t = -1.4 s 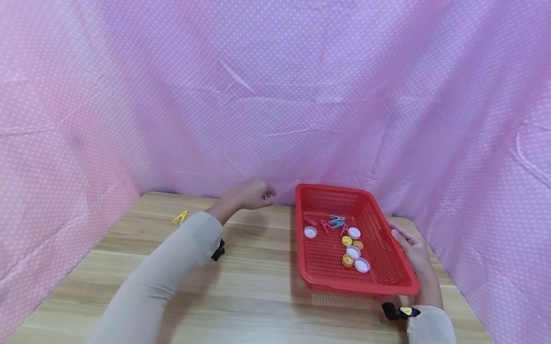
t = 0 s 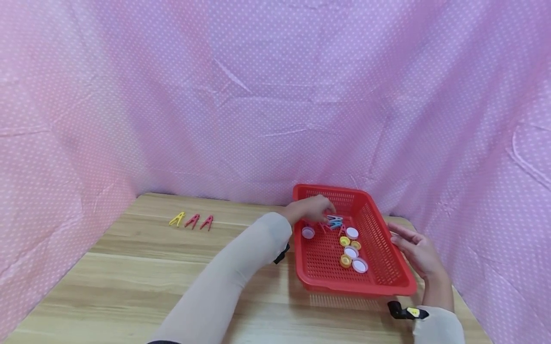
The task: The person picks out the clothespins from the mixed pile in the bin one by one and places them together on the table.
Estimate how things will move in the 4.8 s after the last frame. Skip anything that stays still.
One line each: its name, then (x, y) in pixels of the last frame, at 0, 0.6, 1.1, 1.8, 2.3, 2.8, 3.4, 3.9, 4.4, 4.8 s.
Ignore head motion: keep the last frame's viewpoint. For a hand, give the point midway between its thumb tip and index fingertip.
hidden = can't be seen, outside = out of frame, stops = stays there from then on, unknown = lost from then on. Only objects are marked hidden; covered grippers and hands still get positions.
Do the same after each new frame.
red clothespin: (324, 227) hidden hidden (331, 235) (331, 245) (329, 247) (327, 249) (332, 251) (330, 256) (330, 255)
left hand: (332, 221) (337, 230) (333, 233) (332, 243) (335, 249) (329, 247) (329, 251) (331, 252) (327, 253) (331, 255)

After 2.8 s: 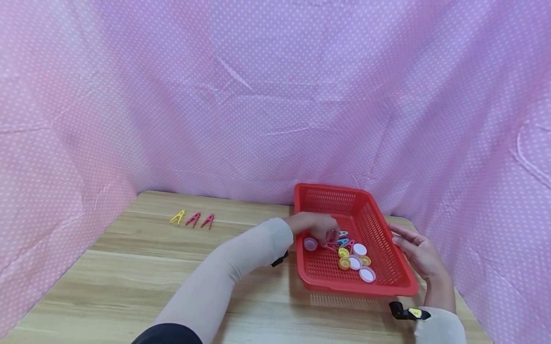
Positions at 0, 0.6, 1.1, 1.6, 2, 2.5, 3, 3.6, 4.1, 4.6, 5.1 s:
red clothespin: (330, 247) (328, 249) (333, 251) (331, 256) (331, 255) (332, 257) (332, 258) (332, 257) (337, 239) (323, 213) (298, 202)
left hand: (330, 247) (330, 250) (332, 252) (328, 252) (332, 254) (330, 256) (329, 257) (328, 255) (332, 240) (317, 215) (290, 205)

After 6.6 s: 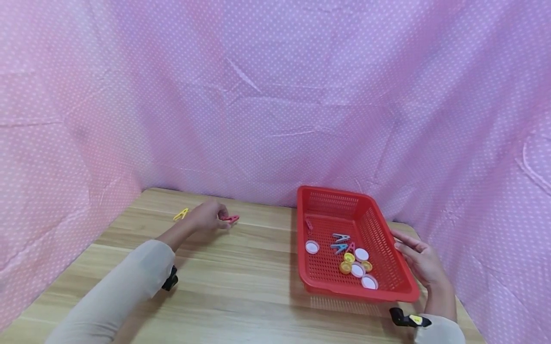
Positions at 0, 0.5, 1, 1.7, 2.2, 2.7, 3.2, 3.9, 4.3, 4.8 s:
left hand: (225, 226) (224, 230) (224, 233) (223, 229) (222, 228) (234, 213) (269, 204) (320, 215) (336, 235) (341, 256)

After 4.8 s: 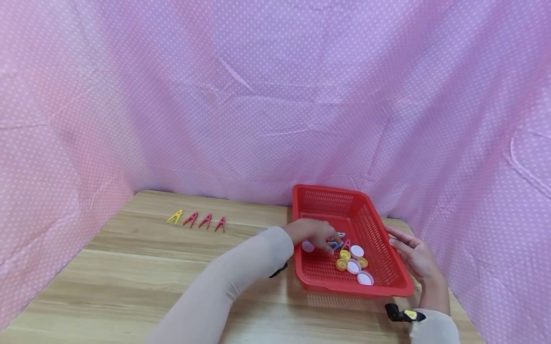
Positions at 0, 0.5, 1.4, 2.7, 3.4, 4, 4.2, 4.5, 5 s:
blue clothespin: (335, 245) (333, 244) (334, 246) (338, 247) (340, 239) (316, 230) (311, 224) (301, 223) (271, 221)
left hand: (337, 253) (336, 256) (335, 258) (334, 254) (336, 243) (311, 234) (305, 229) (295, 227) (264, 225)

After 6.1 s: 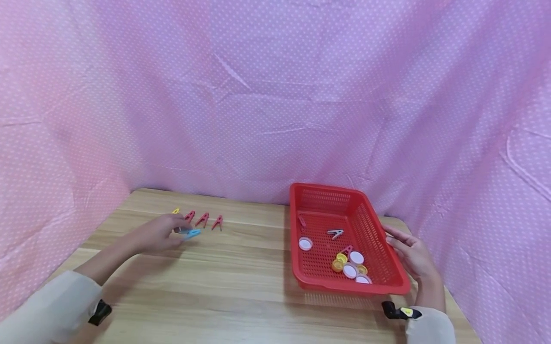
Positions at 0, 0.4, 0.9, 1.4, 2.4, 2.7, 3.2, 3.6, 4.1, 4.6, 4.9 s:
blue clothespin: (192, 232) (170, 234) (159, 233) stops
left hand: (182, 238) (163, 241) (153, 242) (155, 239) (162, 218) (183, 210) (221, 205) (254, 210) (299, 211) (323, 222) (332, 227)

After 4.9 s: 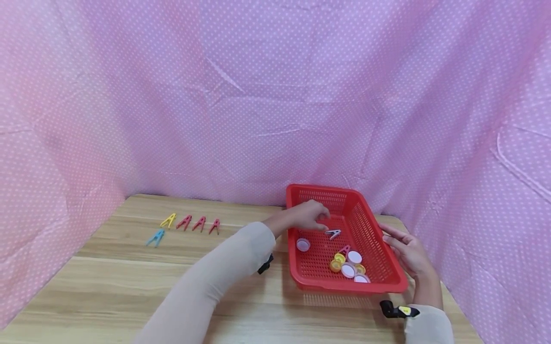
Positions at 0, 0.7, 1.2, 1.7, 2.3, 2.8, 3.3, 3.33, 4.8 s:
white clothespin: (333, 233) (333, 233) (333, 233) (334, 235) (332, 242) (331, 246) (329, 244) (329, 244) (335, 230)
left hand: (328, 227) (333, 232) (335, 241) (332, 247) (327, 247) (325, 249) (325, 247) (326, 247) (331, 235)

